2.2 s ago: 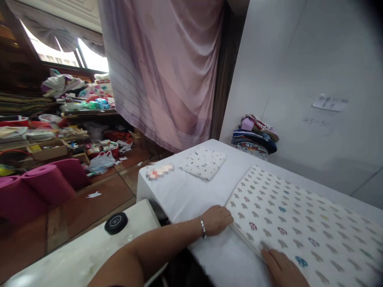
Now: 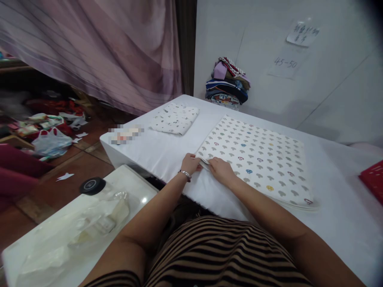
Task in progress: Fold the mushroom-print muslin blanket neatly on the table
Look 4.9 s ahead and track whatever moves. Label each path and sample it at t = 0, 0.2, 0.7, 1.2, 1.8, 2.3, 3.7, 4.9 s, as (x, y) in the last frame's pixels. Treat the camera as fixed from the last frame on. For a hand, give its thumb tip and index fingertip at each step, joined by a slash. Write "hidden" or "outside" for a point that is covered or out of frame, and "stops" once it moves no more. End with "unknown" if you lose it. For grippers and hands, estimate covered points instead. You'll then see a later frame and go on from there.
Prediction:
left hand: (201, 159)/(196, 156) (206, 164)/(203, 161) (205, 163)/(204, 161) (207, 166)/(204, 162) (206, 167)/(202, 163) (205, 163)/(199, 159) (203, 169)/(204, 169) (217, 171)/(218, 171)
right hand: (210, 165)/(208, 164) (210, 164)/(208, 164) (210, 165)/(207, 163) (208, 168)/(207, 165) (208, 170)/(205, 166) (207, 171)/(204, 165) (231, 180)/(227, 176) (247, 184)/(241, 181)

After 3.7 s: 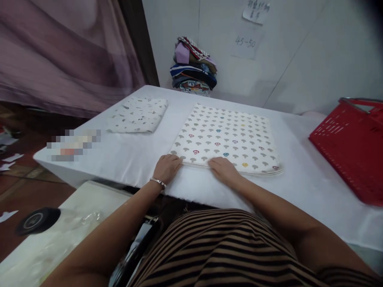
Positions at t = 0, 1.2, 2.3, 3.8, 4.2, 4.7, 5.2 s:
white mushroom-print muslin blanket: (227, 136) (227, 134) (223, 133) (223, 134) (223, 135) (222, 136) (220, 137)
left hand: (182, 165)/(184, 164) (197, 163)/(198, 163) (195, 163)/(201, 163) (209, 165)/(213, 166) (216, 167)/(221, 167) (223, 170)/(225, 170) (220, 171)/(225, 172)
right hand: (211, 169)/(207, 165) (226, 168)/(221, 167) (229, 171)/(224, 167) (255, 176)/(249, 172) (257, 175)/(250, 170) (265, 178)/(259, 176) (268, 180)/(260, 176)

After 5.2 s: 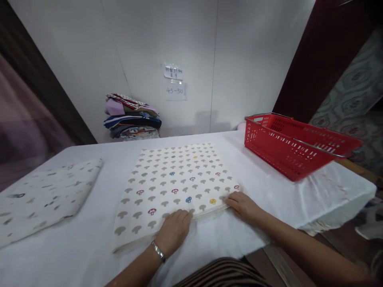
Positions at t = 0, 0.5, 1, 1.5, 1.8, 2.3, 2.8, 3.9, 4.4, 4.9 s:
white mushroom-print muslin blanket: (178, 177) (183, 177) (188, 179) (188, 178) (185, 178) (185, 178) (185, 178) (185, 178) (181, 177) (181, 178)
left hand: (185, 223)/(191, 219) (187, 225)/(192, 224) (193, 225)/(193, 225) (146, 230)/(151, 226) (123, 244)/(140, 227) (120, 216)/(128, 204) (148, 176)/(141, 172) (154, 154)/(147, 152) (146, 151)/(147, 150) (145, 152)/(144, 152)
right hand: (233, 205)/(225, 203) (245, 202)/(236, 198) (207, 239)/(194, 221) (208, 237)/(195, 223) (208, 237)/(195, 223) (199, 217)/(187, 202) (183, 183)/(182, 173) (197, 152)/(199, 148) (211, 143)/(212, 142) (211, 146)/(213, 145)

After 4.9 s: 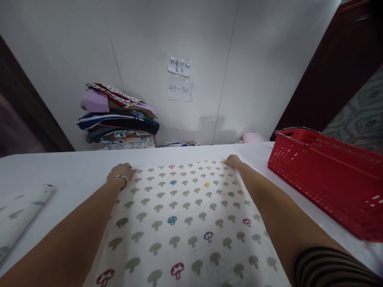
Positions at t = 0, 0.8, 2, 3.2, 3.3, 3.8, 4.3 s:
white mushroom-print muslin blanket: (187, 219) (187, 219) (190, 227) (190, 227) (190, 227) (187, 226) (186, 225)
left hand: (134, 170)/(131, 169) (126, 169)/(120, 167) (136, 217)/(133, 198) outside outside outside outside
right hand: (225, 163)/(226, 162) (223, 160)/(226, 156) (219, 196)/(217, 183) (294, 248)/(277, 229) (309, 260)/(290, 242) (319, 285)/(302, 270) (307, 279)/(291, 268)

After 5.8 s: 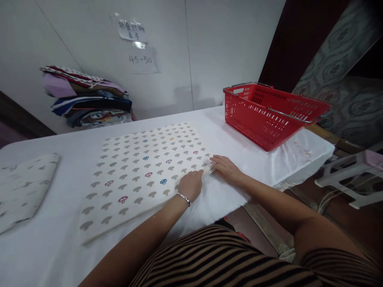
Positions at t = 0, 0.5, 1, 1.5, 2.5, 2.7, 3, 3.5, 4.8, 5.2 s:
left hand: (199, 179)/(202, 172) (202, 180)/(207, 172) (206, 180)/(209, 174) (206, 181)/(209, 175) (196, 183)/(200, 178) (198, 183)/(202, 180) (200, 182)/(202, 180) (200, 182)/(202, 180) (196, 186)/(197, 185) (186, 191)/(190, 186)
right hand: (215, 171)/(212, 169) (217, 172)/(214, 173) (217, 173)/(215, 175) (216, 174)/(215, 174) (208, 178)/(206, 178) (209, 177)/(208, 178) (209, 177)/(210, 178) (209, 178)/(210, 179) (204, 183)/(202, 181) (200, 185)/(201, 184)

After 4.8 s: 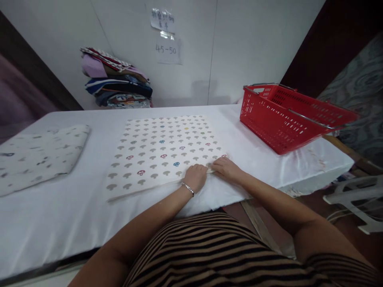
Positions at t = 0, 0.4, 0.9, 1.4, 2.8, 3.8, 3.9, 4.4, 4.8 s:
left hand: (204, 173)/(206, 172) (195, 176)/(199, 172) (187, 179)/(191, 180) (192, 177)/(193, 178) (188, 180)/(191, 178) (171, 184)/(174, 184) (171, 183)/(174, 183) (172, 186)/(174, 187) (172, 186)/(175, 185)
right hand: (212, 172)/(210, 170) (208, 173)/(209, 173) (208, 172)/(207, 172) (209, 173)/(207, 173) (194, 179)/(193, 176) (193, 179)/(193, 178) (193, 179)/(193, 178) (193, 180)/(194, 180) (189, 183)/(189, 181)

